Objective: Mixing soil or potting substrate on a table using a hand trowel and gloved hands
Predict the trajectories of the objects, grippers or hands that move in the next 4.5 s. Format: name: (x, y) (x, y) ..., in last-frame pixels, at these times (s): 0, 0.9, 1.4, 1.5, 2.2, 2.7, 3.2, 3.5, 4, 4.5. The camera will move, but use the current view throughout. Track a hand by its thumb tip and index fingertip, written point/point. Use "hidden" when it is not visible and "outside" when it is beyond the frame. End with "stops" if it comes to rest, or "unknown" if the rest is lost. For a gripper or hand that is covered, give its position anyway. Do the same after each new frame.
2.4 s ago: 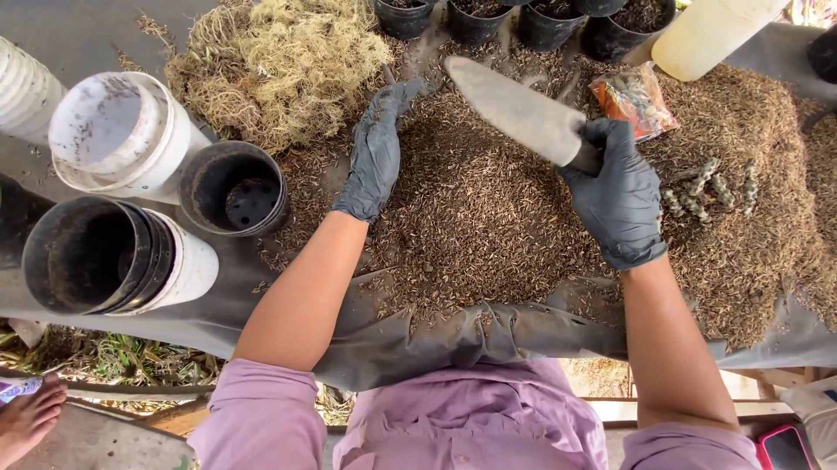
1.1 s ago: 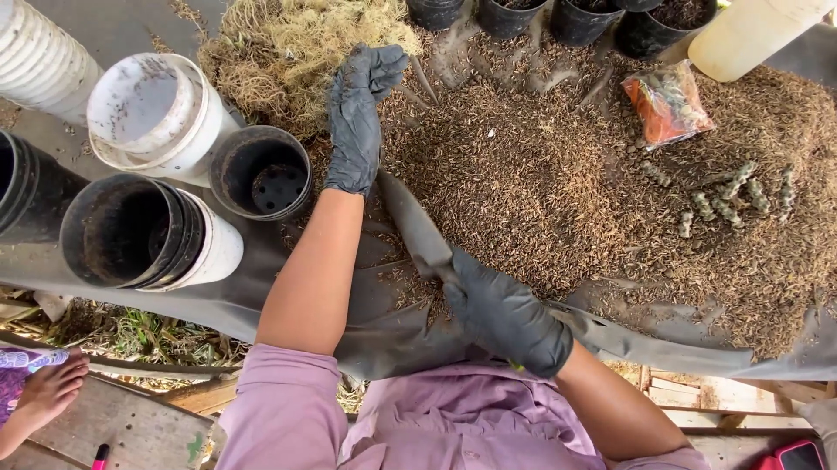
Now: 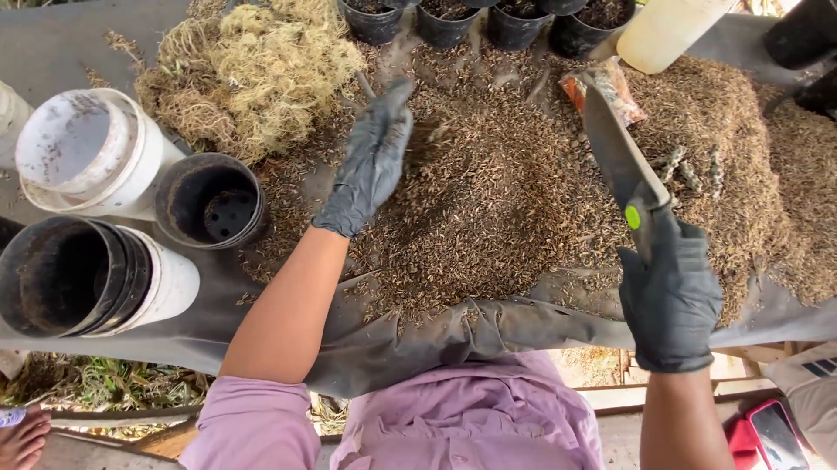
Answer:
metal hand trowel with green and grey handle: (637, 189) (552, 94) (516, 111) (521, 103) (552, 98) (534, 261) (508, 312) (497, 276) (544, 265) (525, 246)
left hand: (405, 118)/(412, 78) (401, 115)/(396, 100) (422, 129)/(424, 107) (415, 122)/(414, 97) (398, 114)/(427, 102) (398, 118)/(422, 106) (401, 120)/(425, 111) (399, 118)/(428, 113) (393, 116)/(425, 117) (392, 116)/(427, 116)
right hand: (621, 247)/(649, 221) (572, 128)/(586, 100) (534, 159)/(541, 126) (532, 158)/(539, 121) (564, 139)/(570, 105) (557, 278)/(564, 235) (547, 328)/(527, 305) (529, 290)/(533, 273) (572, 260)/(578, 254) (556, 238)/(544, 238)

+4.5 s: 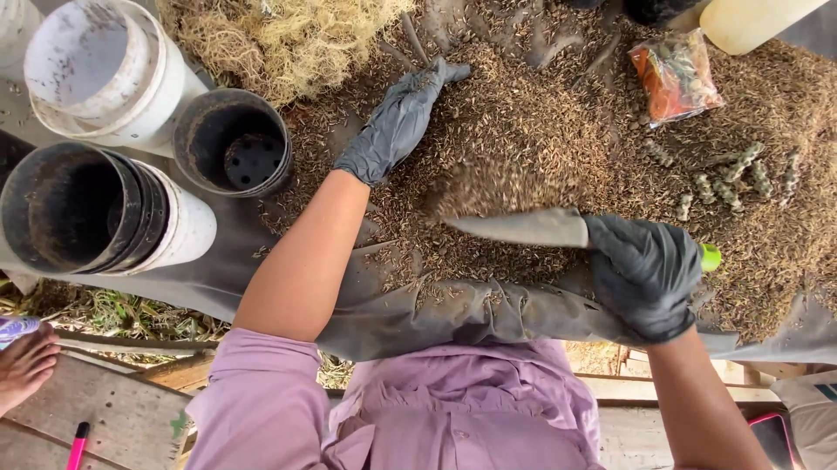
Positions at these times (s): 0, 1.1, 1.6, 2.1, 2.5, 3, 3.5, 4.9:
metal hand trowel with green and grey handle: (562, 230) (646, 176) (695, 158) (725, 214) (660, 150) (599, 112) (577, 73) (583, 73)
left hand: (437, 66)/(473, 71) (436, 63)/(471, 70) (457, 73)/(477, 68) (462, 89)/(465, 68) (452, 78)/(448, 52) (482, 82)/(479, 52) (440, 87)/(442, 51) (460, 89)/(468, 65)
right hand: (599, 225)/(585, 224) (672, 175)/(664, 170) (701, 208)/(728, 176) (739, 254)/(768, 229) (682, 188)/(684, 194) (598, 168)/(628, 139) (583, 111)/(604, 109) (589, 124)/(596, 112)

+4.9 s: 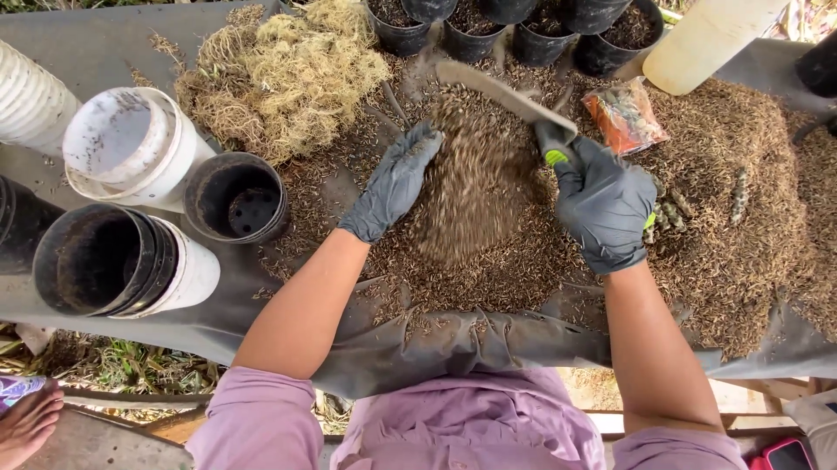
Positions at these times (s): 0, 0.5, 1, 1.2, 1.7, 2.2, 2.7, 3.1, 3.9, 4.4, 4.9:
metal hand trowel with green and grey handle: (543, 121) (566, 116) (559, 127) (560, 127) (601, 259) (560, 199) (652, 243) (656, 252) (617, 245) (611, 218) (579, 219)
mound of soil and husk potting mix: (473, 215) (474, 217) (468, 223) (478, 228) (476, 232) (472, 237) (476, 234) (481, 230) (478, 225) stops
left hand: (435, 142)/(441, 121) (433, 110)/(421, 89) (479, 135)/(476, 119) (428, 178)/(427, 148) (411, 228)/(427, 187) (385, 214)/(385, 174) (400, 264)/(380, 210) (419, 247)/(374, 204) (416, 254)/(393, 208) (421, 258)/(394, 210) (480, 269)/(445, 204)
right hand: (553, 164)/(560, 153) (564, 142)/(586, 112) (566, 141)/(587, 113) (547, 152)/(583, 133) (611, 273)/(631, 261) (575, 209)/(591, 188) (651, 272)/(668, 262) (630, 299)/(657, 281) (596, 287)/(619, 282) (580, 276)/(615, 259) (553, 262)/(584, 248)

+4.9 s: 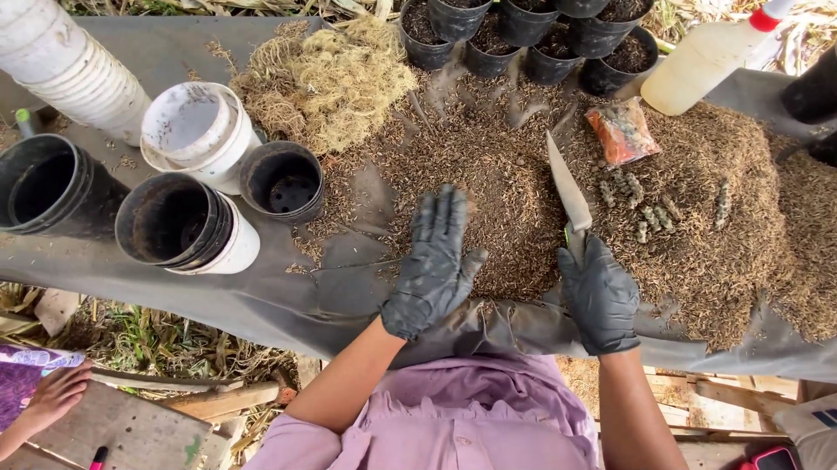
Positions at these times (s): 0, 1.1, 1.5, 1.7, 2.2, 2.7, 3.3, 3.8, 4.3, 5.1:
metal hand trowel with green and grey handle: (575, 215) (576, 208) (576, 213) (572, 212) (572, 212) (572, 211) (571, 209) (571, 211) (575, 213) (554, 128)
left hand: (486, 248)/(458, 190) (492, 161)/(510, 138) (435, 230)/(406, 182) (453, 279)/(401, 219) (477, 263)/(442, 202) (453, 172)/(423, 130) (422, 99)/(445, 81) (496, 78)/(530, 89) (495, 118)/(496, 112) (399, 163)/(403, 148)
right hand: (551, 252)/(580, 243) (555, 248)/(582, 240) (554, 248)/(579, 241) (550, 251)/(576, 244) (552, 248)/(580, 240) (549, 250)/(578, 243) (559, 254)/(586, 249) (568, 274)/(550, 241) (554, 252)/(582, 240) (571, 173)/(573, 146)

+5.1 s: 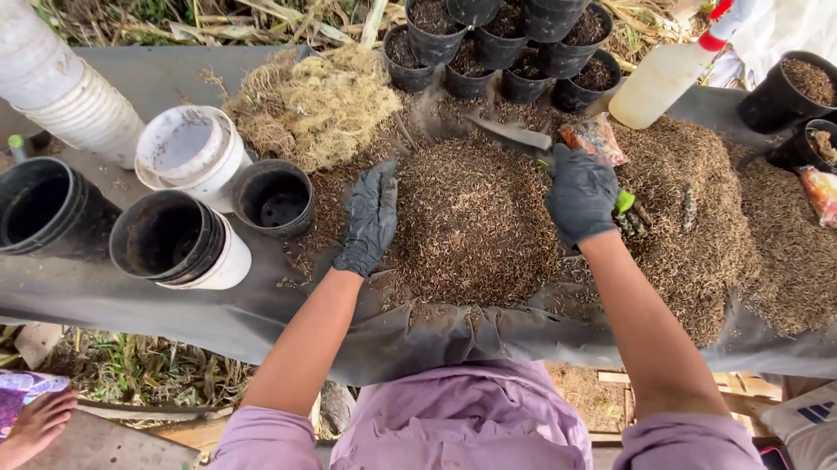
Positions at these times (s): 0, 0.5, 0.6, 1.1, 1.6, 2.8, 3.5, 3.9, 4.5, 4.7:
metal hand trowel with green and grey handle: (534, 141) (520, 165) (544, 170) (576, 219) (589, 249) (562, 222) (546, 182) (564, 168) (581, 214) (589, 222)
left hand: (389, 174)/(393, 161) (397, 177)/(392, 154) (400, 178)/(394, 153) (433, 211)/(425, 166) (444, 246)/(417, 206) (449, 178)/(448, 140) (480, 191)/(469, 164) (417, 149)/(426, 141) (451, 179)/(457, 146) (448, 175)/(451, 138)
right hand: (551, 182)/(552, 157) (547, 181)/(549, 178) (580, 186)/(583, 175) (588, 250)/(600, 225) (604, 286)/(615, 262) (575, 249)/(582, 229) (556, 215)/(566, 206) (573, 194)/(590, 175) (623, 232)/(645, 232) (601, 244)/(602, 229)

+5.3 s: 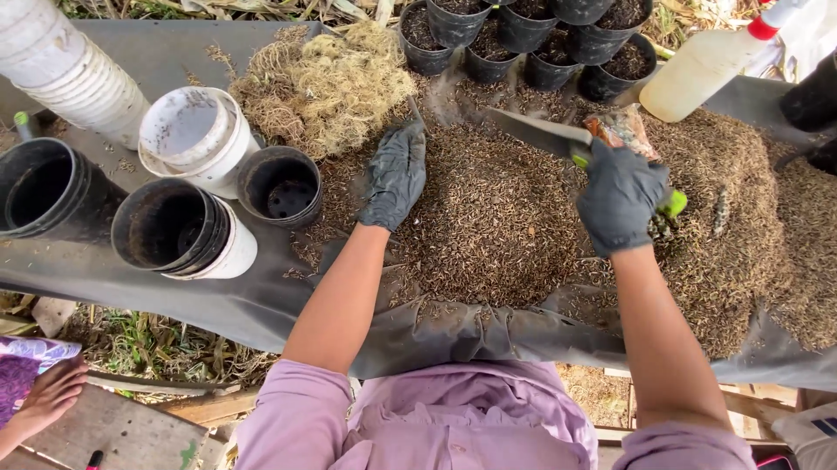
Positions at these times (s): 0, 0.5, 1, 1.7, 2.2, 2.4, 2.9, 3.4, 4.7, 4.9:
metal hand trowel with green and grey handle: (569, 141) (507, 125) (568, 124) (608, 180) (608, 227) (590, 248) (610, 280) (645, 296) (604, 161) (573, 146)
left hand: (429, 133)/(413, 122) (412, 152)/(407, 125) (435, 156)/(422, 128) (449, 165)/(450, 141) (458, 237)/(476, 202) (437, 251)/(430, 206) (447, 274)/(434, 224) (448, 293)/(470, 275) (386, 120)/(407, 111) (417, 119)/(435, 110)
right hand: (586, 150)/(592, 161) (532, 128)/(533, 129) (585, 146)/(584, 135) (627, 226)/(637, 207) (638, 252)/(636, 228) (627, 264)/(620, 248) (645, 304)/(630, 287) (676, 311)/(661, 309) (634, 206)/(632, 190) (595, 174)/(606, 174)

